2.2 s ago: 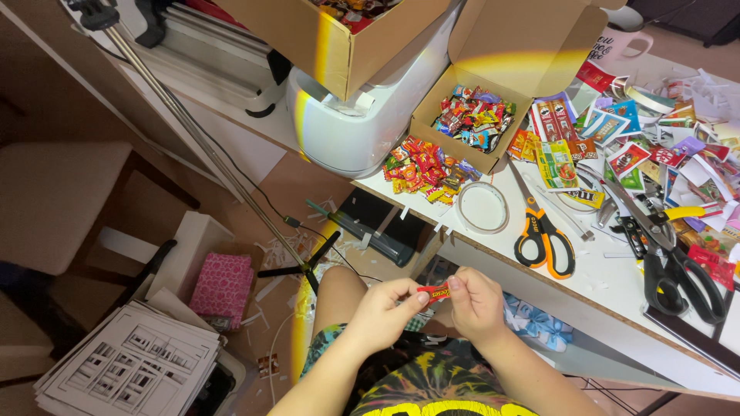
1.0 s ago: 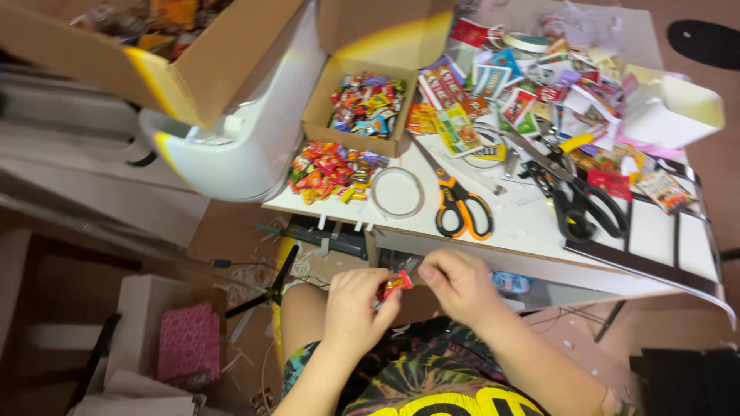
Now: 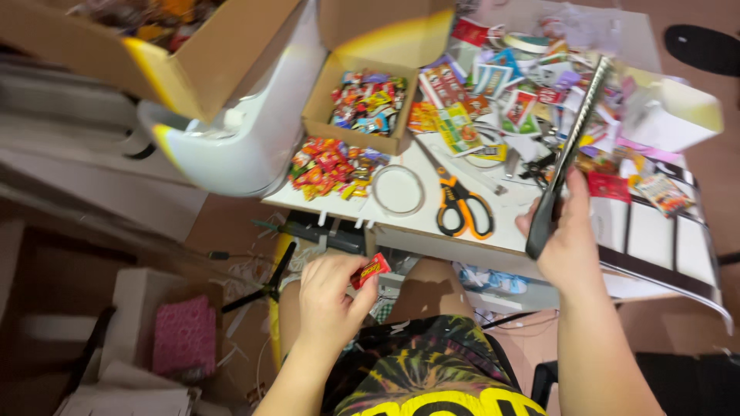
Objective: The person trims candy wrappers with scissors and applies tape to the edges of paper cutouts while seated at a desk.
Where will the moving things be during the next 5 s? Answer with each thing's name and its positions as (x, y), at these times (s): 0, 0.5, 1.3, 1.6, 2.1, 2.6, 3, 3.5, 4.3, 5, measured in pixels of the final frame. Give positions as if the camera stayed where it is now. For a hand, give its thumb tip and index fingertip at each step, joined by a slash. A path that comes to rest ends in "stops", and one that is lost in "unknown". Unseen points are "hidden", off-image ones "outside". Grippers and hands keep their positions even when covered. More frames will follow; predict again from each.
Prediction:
small red candy wrapper: (370, 270) (305, 276) (306, 280) (307, 280) (308, 278) (306, 260) (301, 266) (293, 258) (309, 261) (322, 268)
black-handled pinking shears: (563, 168) (372, 308) (367, 314) (369, 313) (381, 309) (377, 303) (370, 305) (368, 306) (366, 311) (369, 314)
left hand: (372, 275)/(368, 269) (308, 280)/(302, 270) (311, 285)/(304, 274) (314, 284)/(305, 274) (314, 283)/(307, 273) (300, 263)/(301, 264) (316, 269)/(298, 257) (298, 264)/(291, 243) (314, 266)/(307, 246) (329, 274)/(323, 262)
right hand: (520, 218)/(567, 167) (389, 350)/(357, 296) (387, 357)/(359, 302) (387, 358)/(359, 300) (390, 351)/(371, 293) (398, 355)/(362, 297) (395, 360)/(354, 296) (388, 359)/(356, 294) (383, 366)/(352, 299) (378, 354)/(352, 302)

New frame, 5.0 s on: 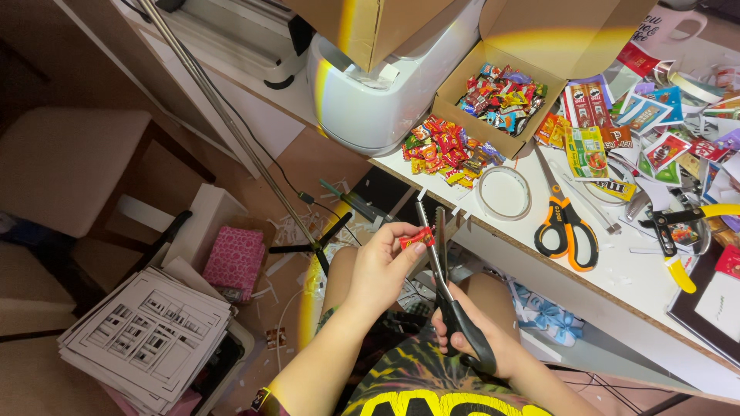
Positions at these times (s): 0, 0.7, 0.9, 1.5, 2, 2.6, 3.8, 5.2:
small red candy wrapper: (416, 239) (417, 240) (416, 240) (417, 243) (417, 259) (453, 181) hidden hidden
black-handled pinking shears: (446, 298) (446, 298) (446, 297) (457, 288) (460, 287) (487, 280) (443, 294) (456, 285)
left hand: (422, 246)/(418, 234) (421, 246)/(420, 235) (421, 246)/(420, 235) (423, 249)/(423, 234) (409, 229)/(424, 254) (454, 187)/(448, 177) (412, 204)/(416, 210) (384, 224)/(394, 222)
right hand: (452, 337)/(430, 281) (449, 338)/(432, 282) (442, 338)/(434, 281) (460, 328)/(440, 273) (460, 329)/(444, 275) (493, 319)/(471, 268) (495, 345)/(423, 287) (476, 333)/(440, 275)

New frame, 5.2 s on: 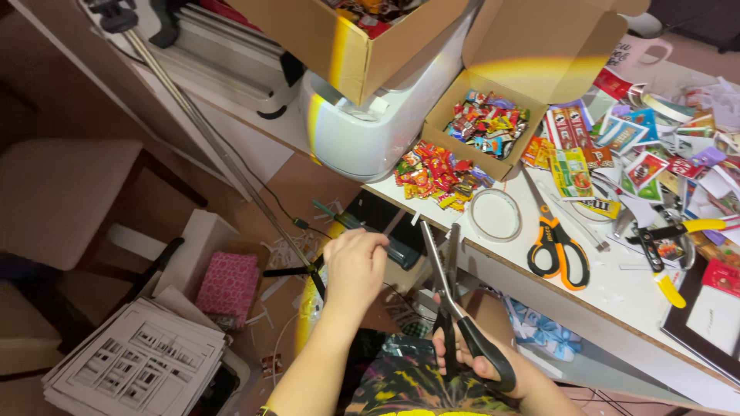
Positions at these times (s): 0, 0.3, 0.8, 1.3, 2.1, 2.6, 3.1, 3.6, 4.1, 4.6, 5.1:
black-handled pinking shears: (451, 309) (453, 311) (464, 286) (464, 310) (447, 329) (446, 324) (445, 317) (439, 324) (438, 320) (433, 329) (525, 283)
left hand: (377, 248)/(387, 245) (407, 251)/(409, 246) (400, 253)/(403, 246) (431, 271)/(426, 233) (372, 233)/(377, 215) (433, 273)/(434, 271) (412, 262)/(415, 274) (425, 267)/(424, 268) (405, 251)/(399, 256) (383, 237)/(396, 246) (394, 244)/(396, 235)
right hand: (473, 358)/(435, 298) (453, 363)/(449, 291) (445, 345)/(469, 274) (502, 379)/(451, 303) (507, 391)/(425, 319) (478, 379)/(433, 302) (472, 374)/(436, 301) (467, 381)/(431, 302) (468, 373)/(435, 303) (448, 388)/(432, 311) (508, 332)/(527, 268)

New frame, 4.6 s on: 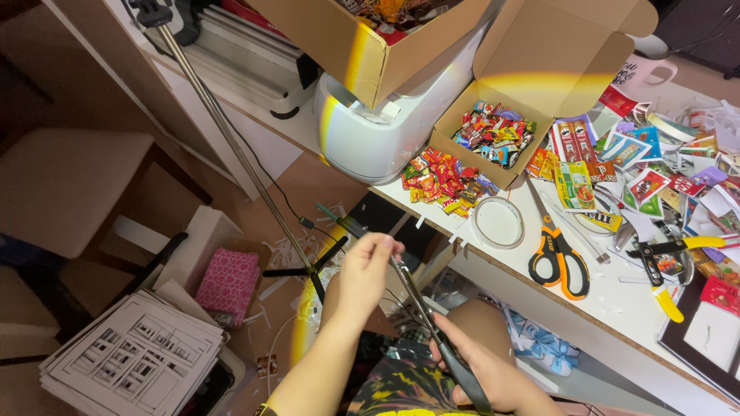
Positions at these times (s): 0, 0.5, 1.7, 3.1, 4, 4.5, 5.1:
black-handled pinking shears: (435, 329) (522, 292) (650, 267) (662, 278) stops
small yellow and white paper cutout: hidden hidden hidden hidden (507, 246) (501, 248) (488, 261)
left hand: (388, 239)/(401, 249) (399, 246)/(401, 238) (530, 278)/(540, 266) (547, 288)/(549, 277) (501, 256)/(500, 242) (501, 260)/(497, 253) (481, 266)/(477, 252)
right hand: (447, 392)/(434, 315) (508, 339)/(529, 277) (625, 298)/(636, 278) (551, 191)/(549, 161) (511, 263)/(510, 230) (507, 263)/(505, 254) (514, 260)/(516, 251)

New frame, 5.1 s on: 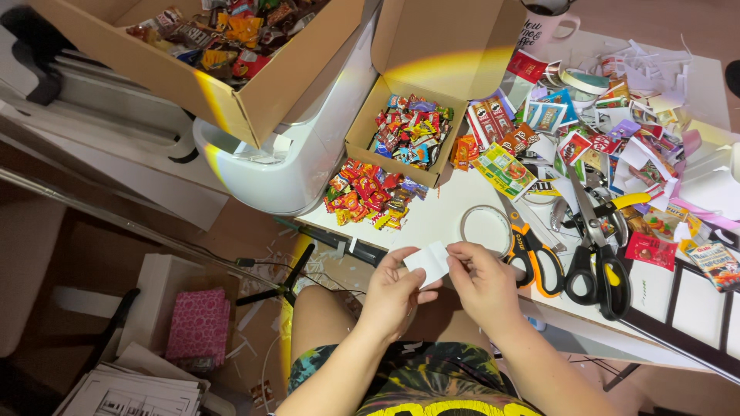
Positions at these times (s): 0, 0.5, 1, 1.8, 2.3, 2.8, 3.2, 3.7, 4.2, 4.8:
roll of white tape: (486, 231) (475, 233) (461, 252) (460, 245) (479, 252) (468, 252) (464, 250) (464, 256) (474, 268) (474, 263)
small yellow and white paper cutout: (428, 265) (418, 277) (412, 284) (410, 286) (402, 271) (413, 269) stops
left hand: (423, 270)/(418, 254) (418, 275)/(411, 281) (415, 279)/(408, 282) (411, 279)/(407, 286) (400, 265)/(400, 267) (413, 275)/(410, 254) (409, 281)/(403, 253) (417, 288)/(402, 256) (419, 285)/(403, 257) (416, 282)/(408, 256)
right hand: (452, 259)/(451, 250) (463, 261)/(466, 257) (457, 263)/(456, 256) (434, 267)/(431, 255) (435, 276)/(447, 259) (430, 282)/(438, 268) (430, 276)/(436, 263) (427, 279)/(433, 267) stops

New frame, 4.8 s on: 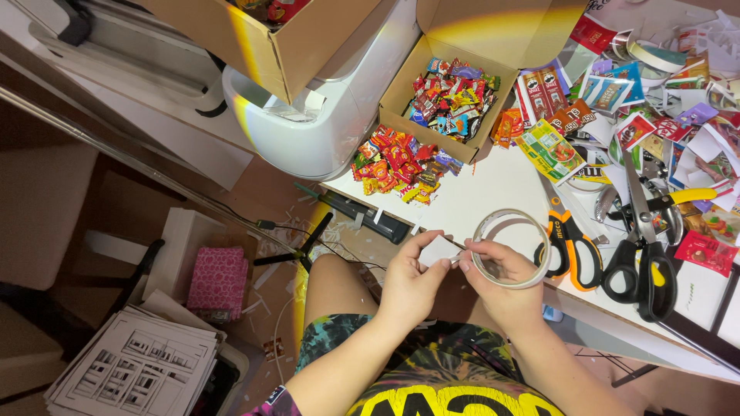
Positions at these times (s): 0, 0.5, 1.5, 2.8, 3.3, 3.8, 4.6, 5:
roll of white tape: (510, 248) (512, 250) (502, 250) (517, 249) (508, 240) (522, 227) (524, 236) (521, 236)
small yellow and white paper cutout: (441, 252) (446, 257) (442, 254) (448, 255) (435, 276) (439, 268) (459, 271) (458, 271)
left hand: (443, 263)/(436, 235) (454, 270)/(453, 253) (449, 261)/(441, 261) (445, 276)/(431, 245) (429, 263)/(428, 264) (425, 263)/(425, 259) (450, 270)/(438, 243) (449, 270)/(441, 247)
right hand: (457, 265)/(466, 245) (457, 262)/(467, 245) (462, 263)/(468, 248) (467, 265)/(482, 250) (501, 252)/(480, 240) (479, 253)/(487, 242) (475, 255)/(488, 246) (473, 257)/(484, 247)

